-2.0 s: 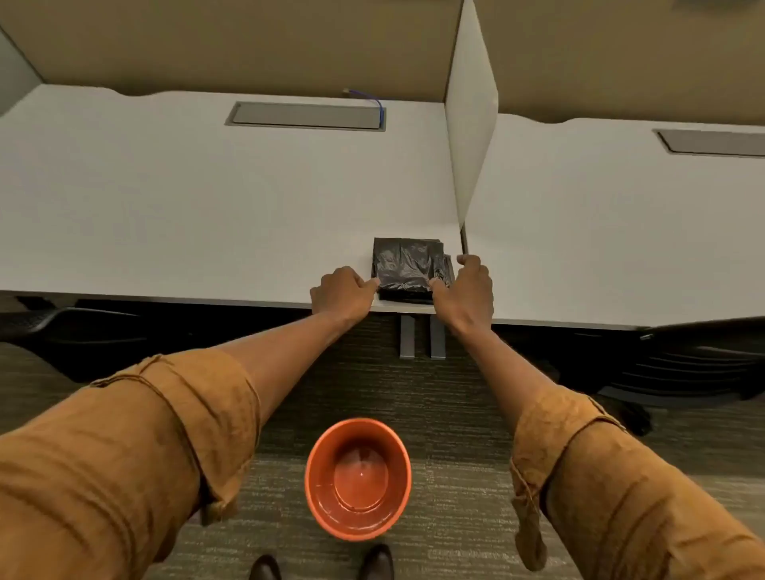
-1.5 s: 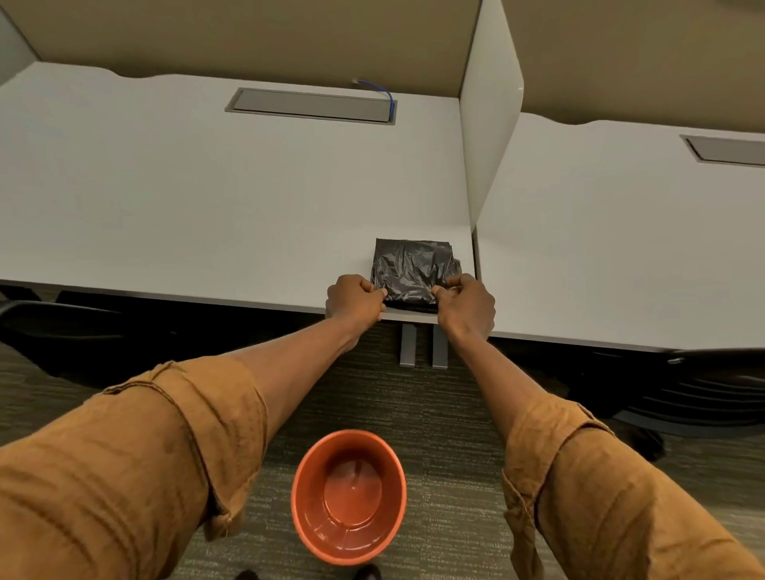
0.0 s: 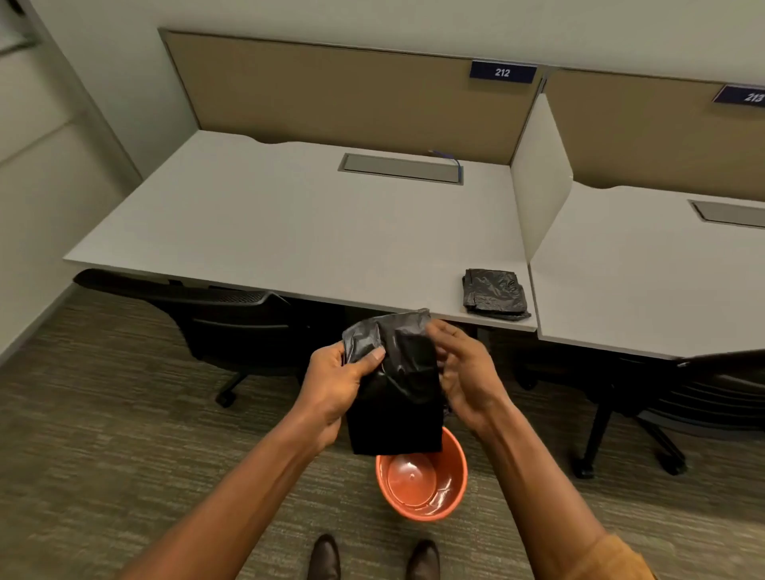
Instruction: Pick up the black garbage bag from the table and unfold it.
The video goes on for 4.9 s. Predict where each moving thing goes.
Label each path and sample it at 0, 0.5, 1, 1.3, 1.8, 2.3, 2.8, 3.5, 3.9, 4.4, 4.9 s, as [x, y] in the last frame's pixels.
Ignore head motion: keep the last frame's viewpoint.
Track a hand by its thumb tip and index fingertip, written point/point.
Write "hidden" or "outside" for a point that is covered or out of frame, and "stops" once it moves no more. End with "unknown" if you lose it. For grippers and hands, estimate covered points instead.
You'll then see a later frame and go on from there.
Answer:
black garbage bag: [394, 384] [362, 377] [371, 416] [390, 409] [385, 355] [393, 347] [384, 372] [390, 404] [392, 397] [412, 416] [422, 416]
left hand: [381, 351]/[384, 342] [347, 332]/[348, 341] [350, 335]/[369, 355] [344, 317]/[348, 310] [362, 297]/[357, 283] [389, 374]/[390, 364] [352, 331]/[377, 350] [371, 367]/[375, 356] [351, 349]/[320, 372] [393, 413]/[368, 396] [398, 387]/[374, 406]
right hand: [423, 328]/[413, 328] [378, 400]/[376, 394] [375, 453]/[374, 440] [424, 497]/[422, 476] [450, 471]/[457, 449] [418, 321]/[423, 324] [413, 361]/[421, 335] [432, 370]/[429, 363] [424, 364]/[420, 369] [471, 365]/[463, 370] [469, 368]/[458, 375]

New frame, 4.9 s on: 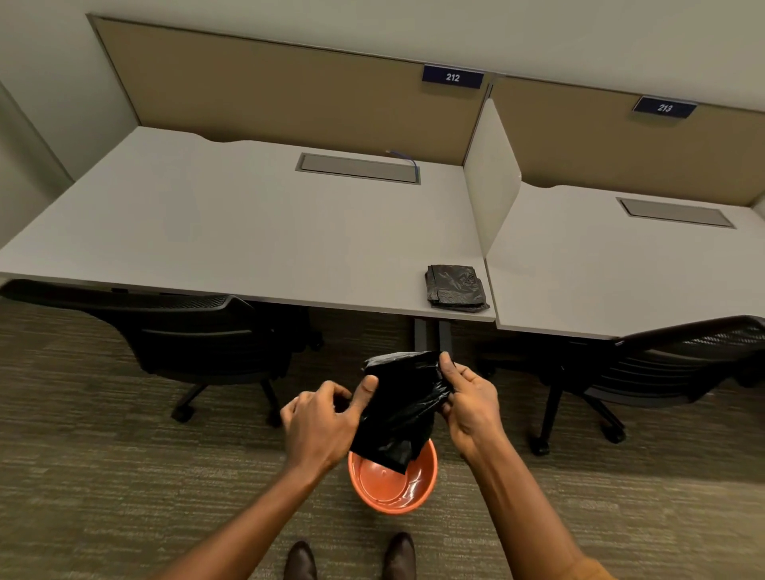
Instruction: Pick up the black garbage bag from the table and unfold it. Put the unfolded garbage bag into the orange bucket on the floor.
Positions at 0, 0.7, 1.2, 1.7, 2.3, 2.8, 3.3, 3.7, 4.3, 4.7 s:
black garbage bag: [398, 407] [364, 473] [375, 491] [417, 488] [433, 458] [409, 464] [395, 483] [391, 487] [395, 471] [394, 468]
left hand: [374, 381]/[350, 402] [321, 391]/[325, 385] [317, 412]/[329, 405] [323, 453]/[323, 450] [350, 429]/[358, 433] [345, 431]/[359, 440] [342, 456]/[354, 462] [338, 465]/[349, 470] [347, 441]/[354, 446] [346, 436]/[353, 431]
right hand: [439, 358]/[429, 365] [420, 478]/[430, 442] [493, 495]/[496, 491] [520, 495]/[512, 481] [524, 460]/[516, 465] [478, 464]/[476, 476] [455, 490]/[453, 504] [447, 499]/[441, 511] [445, 475]/[441, 477] [448, 463]/[444, 459]

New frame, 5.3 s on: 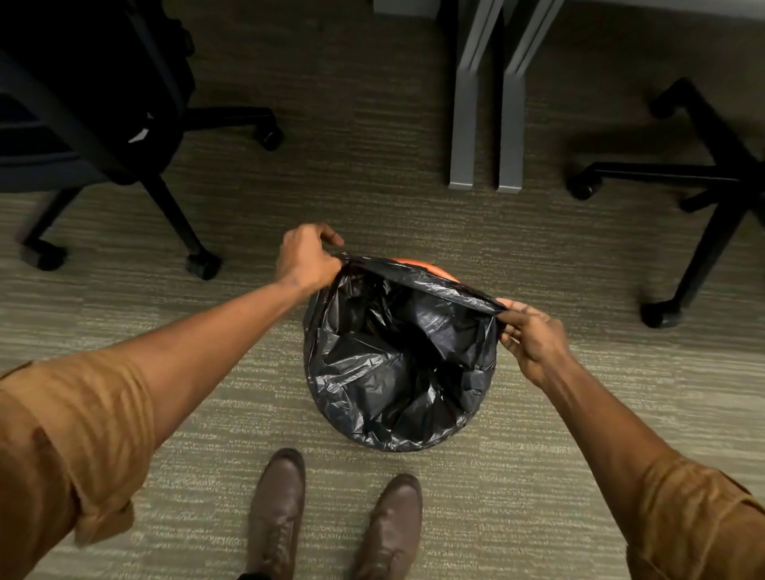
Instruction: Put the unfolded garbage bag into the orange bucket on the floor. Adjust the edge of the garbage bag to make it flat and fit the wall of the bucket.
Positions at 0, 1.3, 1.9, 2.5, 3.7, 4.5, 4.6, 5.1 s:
left hand: [328, 266]/[340, 248] [353, 261]/[356, 267] [318, 281]/[307, 279] [368, 404]/[333, 396] [353, 332]/[301, 306] [360, 397]/[370, 323] [371, 399]/[376, 323] [403, 427]/[379, 393]
right hand: [496, 324]/[492, 306] [474, 306]/[462, 294] [506, 314]/[512, 307] [424, 372]/[427, 336] [450, 366]/[502, 344] [386, 416]/[412, 403] [388, 408]/[411, 397] [397, 343]/[403, 309]

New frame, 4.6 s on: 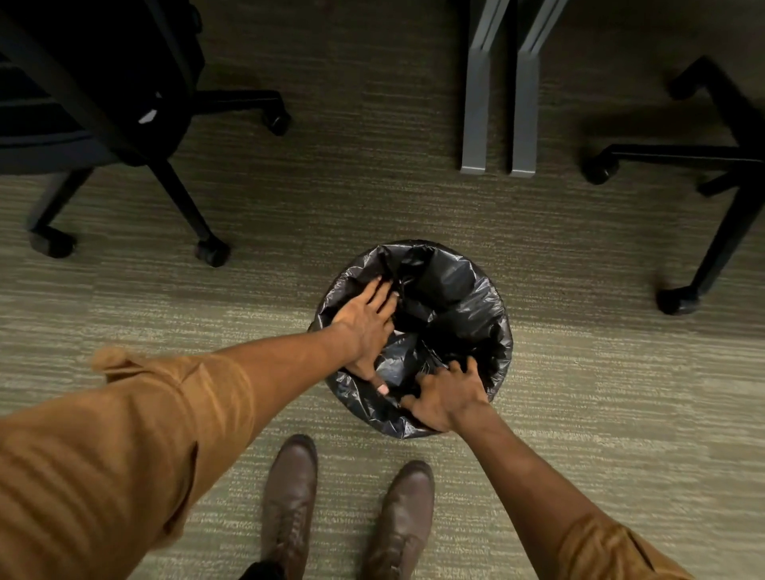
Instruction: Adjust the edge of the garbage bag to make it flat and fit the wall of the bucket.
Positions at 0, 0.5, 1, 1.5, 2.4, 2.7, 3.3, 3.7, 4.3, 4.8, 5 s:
left hand: [386, 384]/[390, 309] [419, 412]/[392, 379] [412, 400]/[386, 356] [388, 369]/[385, 343] [329, 363]/[330, 349] [335, 342]/[315, 345] [360, 406]/[366, 392] [357, 405]/[366, 389] [355, 350]/[284, 345] [351, 320]/[350, 262] [351, 315]/[344, 247]
right hand: [403, 393]/[425, 383] [411, 329]/[416, 294] [399, 330]/[397, 298] [402, 370]/[414, 351] [467, 365]/[518, 345] [469, 361]/[513, 353] [409, 425]/[422, 413] [411, 420]/[414, 408] [494, 390]/[489, 403] [455, 325]/[499, 289] [413, 310]/[429, 250]

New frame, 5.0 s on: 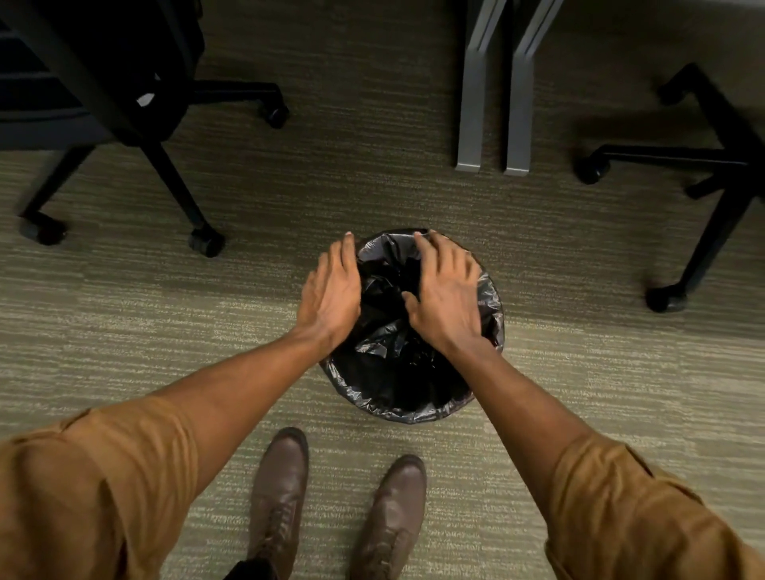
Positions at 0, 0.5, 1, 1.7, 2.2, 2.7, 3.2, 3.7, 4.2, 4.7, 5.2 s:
black garbage bag: [410, 326] [408, 331] [413, 330] [409, 327] [409, 327] [409, 326] [408, 326] [409, 324] [408, 323] [408, 330] [429, 278]
orange bucket: [410, 326] [410, 326] [410, 326] [410, 326] [410, 326] [410, 326] [410, 326] [410, 326] [410, 326] [409, 330] [430, 276]
left hand: [347, 302]/[341, 233] [336, 299]/[341, 243] [345, 272]/[337, 285] [270, 277]/[286, 309] [349, 339]/[345, 360] [359, 338]/[313, 347] [356, 357]/[356, 357] [374, 403]/[378, 379] [346, 354]/[313, 359] [331, 349]/[323, 349] [354, 298]/[338, 297]
right hand: [409, 296]/[425, 237] [389, 269]/[380, 232] [446, 276]/[470, 257] [542, 306]/[524, 312] [444, 355]/[490, 353] [482, 367]/[480, 368] [487, 375]/[468, 371] [400, 394]/[435, 386] [431, 397]/[474, 401] [433, 402]/[465, 395] [466, 352]/[488, 339]

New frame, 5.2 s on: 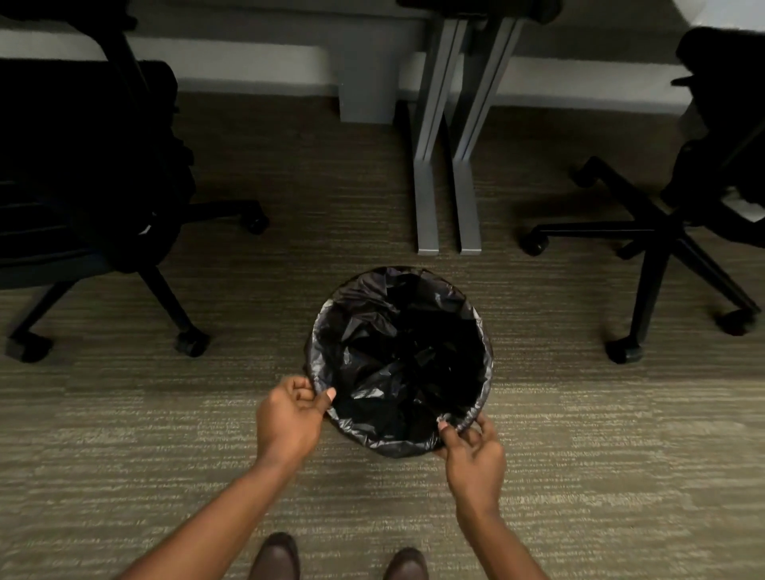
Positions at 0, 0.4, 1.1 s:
black garbage bag: [399, 360] [415, 267] [420, 254]
orange bucket: [399, 360] [415, 267] [420, 254]
left hand: [331, 388]/[317, 389] [358, 296]/[348, 298] [371, 271]/[362, 275]
right hand: [441, 428]/[460, 412] [457, 317]/[473, 308] [456, 293]/[469, 289]

